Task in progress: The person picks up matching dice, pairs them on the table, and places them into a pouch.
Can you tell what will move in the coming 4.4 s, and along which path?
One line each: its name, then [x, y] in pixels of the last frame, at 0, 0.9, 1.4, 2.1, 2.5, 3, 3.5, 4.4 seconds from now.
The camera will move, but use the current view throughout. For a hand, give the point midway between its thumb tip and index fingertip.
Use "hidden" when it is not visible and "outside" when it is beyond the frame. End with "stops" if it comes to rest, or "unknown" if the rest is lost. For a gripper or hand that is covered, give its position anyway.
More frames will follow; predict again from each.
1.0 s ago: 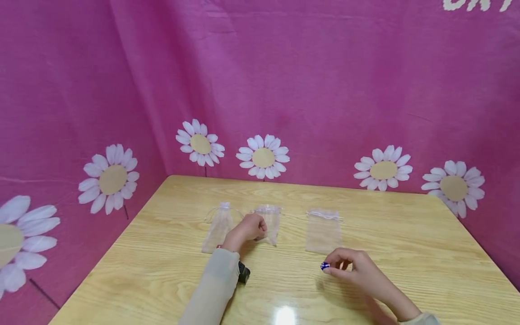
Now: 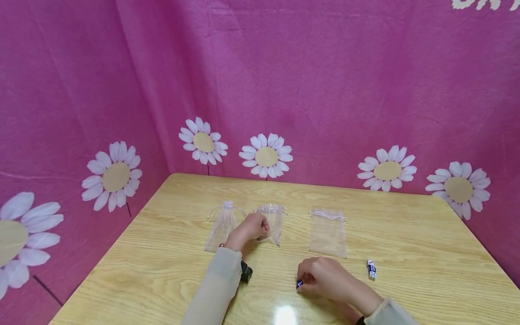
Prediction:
blue die: [371, 268] [372, 267] [372, 267] [380, 262] [376, 259] [346, 266] [314, 272] [310, 285]
right hand: [300, 281] [359, 256] [371, 262] [374, 259] [373, 255] [345, 262] [312, 270] [308, 268]

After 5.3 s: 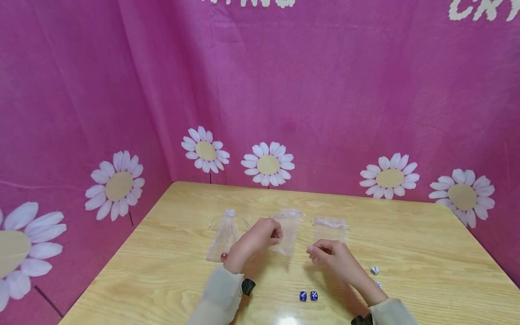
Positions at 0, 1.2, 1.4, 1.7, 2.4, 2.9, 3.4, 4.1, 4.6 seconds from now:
blue die: [314, 295] [314, 295] [314, 295] [314, 295] [314, 295] [314, 295] [314, 295] [313, 294] [315, 267]
sheer drawstring pouch: [286, 232] [284, 248] [285, 243] [284, 245] [284, 248] [288, 249] stops
left hand: [283, 236] [279, 233] [271, 217] [275, 231] [276, 240] stops
right hand: [309, 246] [294, 234] [294, 235] [294, 239] [297, 242] [303, 244] [318, 260] [312, 291] [316, 264]

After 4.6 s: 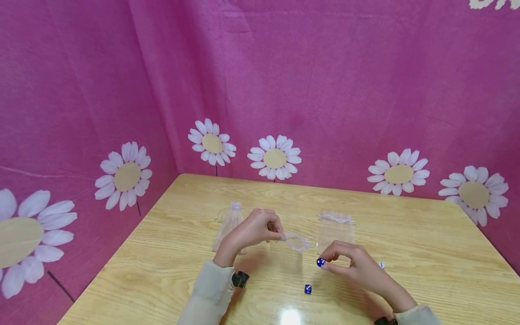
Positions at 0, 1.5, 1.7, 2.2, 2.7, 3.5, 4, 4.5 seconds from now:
blue die: [308, 289] [308, 289] [308, 289] [307, 287] [305, 278] [309, 248] [302, 250] [294, 252]
blue die: [321, 262] [286, 239] [285, 239] [285, 239] [286, 241] hidden hidden [282, 254]
right hand: [322, 259] [320, 254] [314, 262] [306, 282] [305, 275] [310, 248] [307, 244] [313, 238]

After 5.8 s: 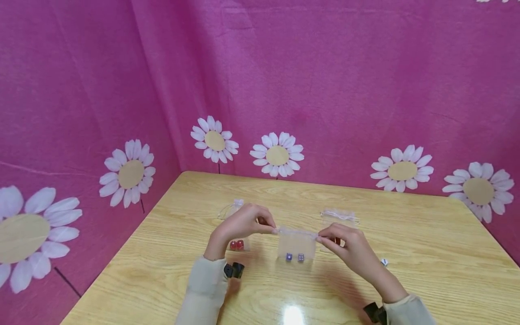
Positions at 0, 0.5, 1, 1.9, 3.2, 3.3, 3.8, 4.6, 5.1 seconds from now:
blue die: [301, 257] [300, 257] [292, 257] [287, 259] [288, 257] [288, 257] hidden hidden hidden
blue die: [288, 256] [289, 253] [281, 254] [276, 256] stops
sheer drawstring pouch: [297, 246] [296, 244] [289, 244] [284, 240] [286, 234] stops
sheer drawstring pouch: [340, 224] [340, 224] [340, 224] [340, 224] [340, 224] [340, 224] [340, 224] [350, 234] [351, 233]
left hand: [279, 230] [269, 225] [255, 223] [256, 210] [282, 212] [291, 214] [337, 227] [335, 245] [330, 242]
right hand: [318, 237] [328, 233] [334, 231] [321, 216] [349, 223] [358, 226] [378, 232] [380, 256] [382, 253]

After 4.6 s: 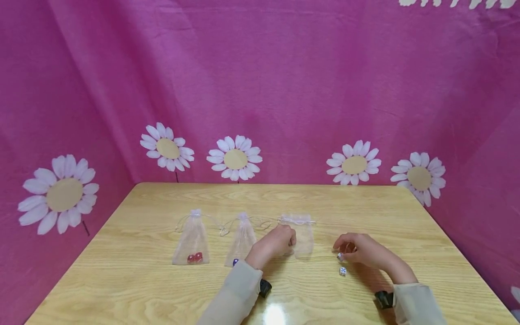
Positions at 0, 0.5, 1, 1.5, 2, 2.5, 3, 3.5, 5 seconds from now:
white die: [340, 256] [340, 249] [345, 236] [324, 241] [304, 270] [297, 298] stops
white die: [343, 271] [343, 271] [343, 271] [343, 271] [343, 271] [343, 271] [343, 271] [343, 270] [309, 276]
right hand: [335, 251] [337, 247] [343, 234] [323, 239] [303, 269] [297, 294] [318, 266] [339, 266] [308, 275]

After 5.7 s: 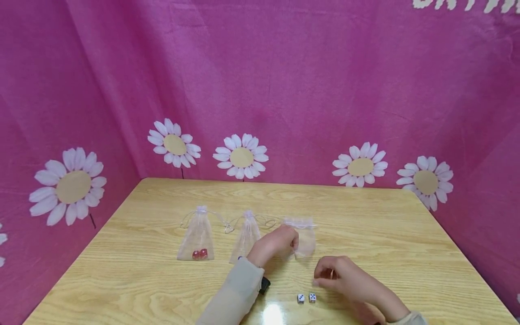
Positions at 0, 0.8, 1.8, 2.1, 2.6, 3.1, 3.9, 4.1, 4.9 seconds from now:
sheer drawstring pouch: [301, 237] [315, 245] [308, 242] [305, 248] [304, 241] stops
left hand: [292, 244] [306, 240] [289, 221] [288, 231] [289, 233] [292, 240] stops
right hand: [315, 277] [325, 234] [321, 237] [318, 243] [319, 232] [315, 244] [327, 240] [325, 250] [309, 295]

